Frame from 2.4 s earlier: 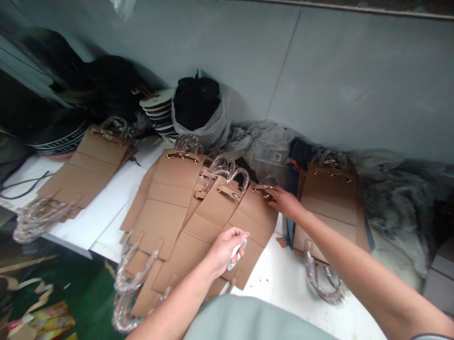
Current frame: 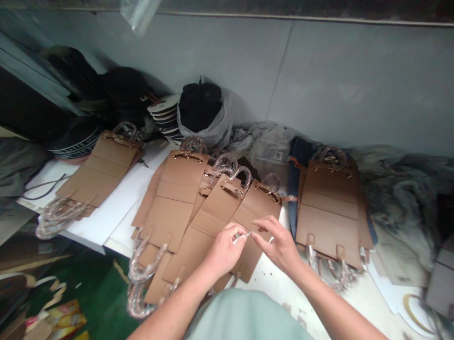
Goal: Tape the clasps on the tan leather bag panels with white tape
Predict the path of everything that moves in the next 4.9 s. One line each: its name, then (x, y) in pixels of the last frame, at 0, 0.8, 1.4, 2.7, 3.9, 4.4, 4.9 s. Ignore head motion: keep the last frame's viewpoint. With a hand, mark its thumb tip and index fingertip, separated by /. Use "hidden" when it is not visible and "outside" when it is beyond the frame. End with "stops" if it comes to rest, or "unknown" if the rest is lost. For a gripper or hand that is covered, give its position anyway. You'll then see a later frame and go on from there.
roll of white tape: (240, 239) (229, 212) (224, 203) (191, 246) (227, 324) (228, 294) (228, 267)
tan leather bag panel: (255, 215) (255, 215) (255, 215) (244, 232) (252, 250) (337, 244) (334, 200)
tan leather bag panel: (208, 225) (208, 225) (208, 225) (208, 225) (245, 242) (300, 238) hidden
left hand: (246, 236)/(248, 240) (234, 196)/(235, 196) (221, 189)/(223, 189) (195, 229)/(197, 225) (245, 297)/(241, 304) unknown
right hand: (254, 234)/(252, 227) (256, 194)/(256, 199) (237, 188)/(240, 193) (273, 215)/(276, 215) (258, 228)/(248, 235) (388, 215)/(359, 205) (350, 194)/(363, 192)

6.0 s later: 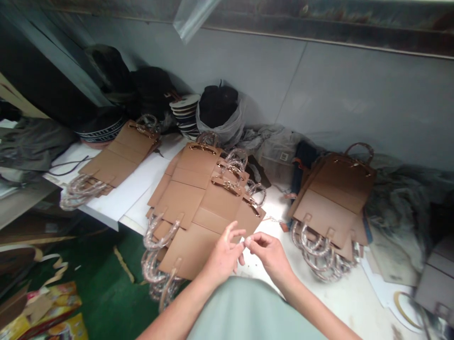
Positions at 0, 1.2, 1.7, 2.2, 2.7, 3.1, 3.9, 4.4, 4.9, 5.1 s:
roll of white tape: (241, 251) (242, 238) (241, 232) (241, 219) (242, 209) (241, 210) (239, 216) (241, 235) (240, 239) (240, 234)
left hand: (246, 243)/(242, 226) (249, 220)/(249, 225) (250, 218)/(249, 221) (250, 206)/(248, 210) (251, 199)/(249, 204) (250, 200)/(248, 203) (247, 213)/(247, 213) (247, 230)/(247, 227) (244, 235)/(244, 234) (240, 232)/(246, 232)
right hand: (246, 240)/(248, 247) (256, 221)/(256, 223) (253, 201)/(254, 206) (253, 200)/(256, 207) (254, 201)/(252, 201) (254, 201)/(254, 207) (252, 206)/(252, 213) (245, 229)/(245, 234) (245, 232)/(247, 237) (247, 227)/(250, 229)

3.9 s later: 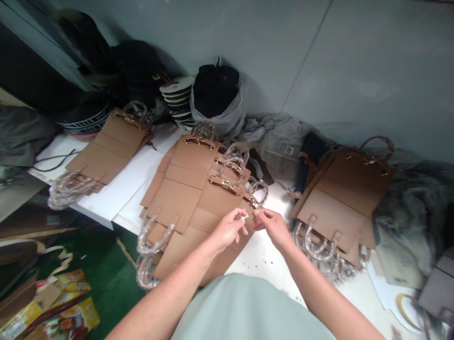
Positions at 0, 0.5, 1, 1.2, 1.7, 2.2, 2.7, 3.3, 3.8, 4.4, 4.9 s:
roll of white tape: (239, 223) (240, 247) (240, 251) (240, 245) (230, 232) (213, 215) (210, 199) (210, 200) (211, 199) stops
left hand: (248, 220)/(247, 220) (248, 241)/(247, 236) (244, 246)/(244, 244) (240, 243)/(246, 243) (235, 230)/(237, 234) (218, 197)/(222, 196) (212, 185)/(215, 188) (212, 185)/(215, 187) (212, 183)/(215, 185) stops
right hand: (253, 212)/(252, 219) (245, 241)/(245, 245) (245, 245)/(247, 248) (247, 237)/(251, 239) (242, 229)/(239, 231) (226, 199)/(228, 204) (224, 185)/(224, 189) (224, 186)/(226, 186) (228, 187)/(223, 186) (229, 187)/(223, 185) (228, 185)/(224, 179)

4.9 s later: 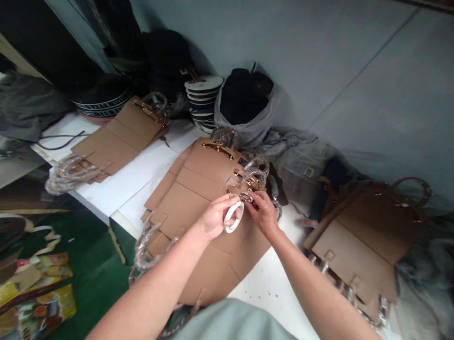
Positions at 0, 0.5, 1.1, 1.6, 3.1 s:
roll of white tape: (233, 215) (223, 248) (243, 334) (209, 284) (208, 251)
left hand: (237, 198)/(241, 200) (233, 246)/(232, 240) (256, 338)/(246, 294) (212, 285)/(216, 276) (220, 231)/(220, 235)
right hand: (247, 202)/(244, 194) (256, 221)/(253, 215) outside (222, 281)/(223, 282) (250, 182)/(250, 183)

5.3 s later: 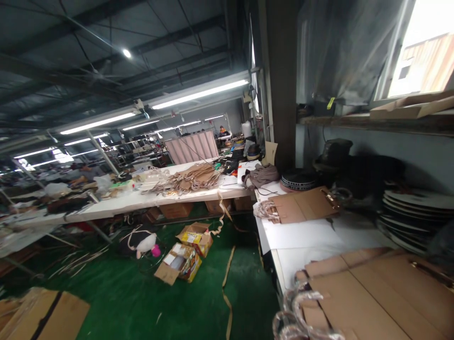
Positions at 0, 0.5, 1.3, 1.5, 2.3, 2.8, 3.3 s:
roll of white tape: hidden hidden outside (388, 337) stops

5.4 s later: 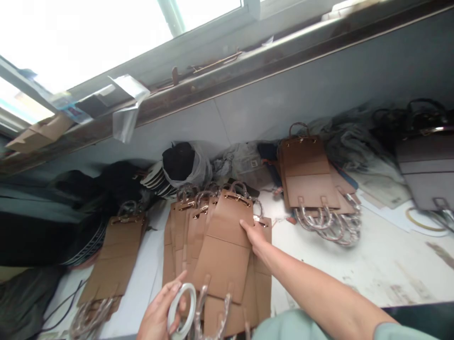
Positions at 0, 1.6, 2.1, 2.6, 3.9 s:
roll of white tape: (182, 312) hidden hidden (226, 285) (236, 276)
tan leather bag panel: hidden (274, 235) (321, 159) (311, 176) (290, 190)

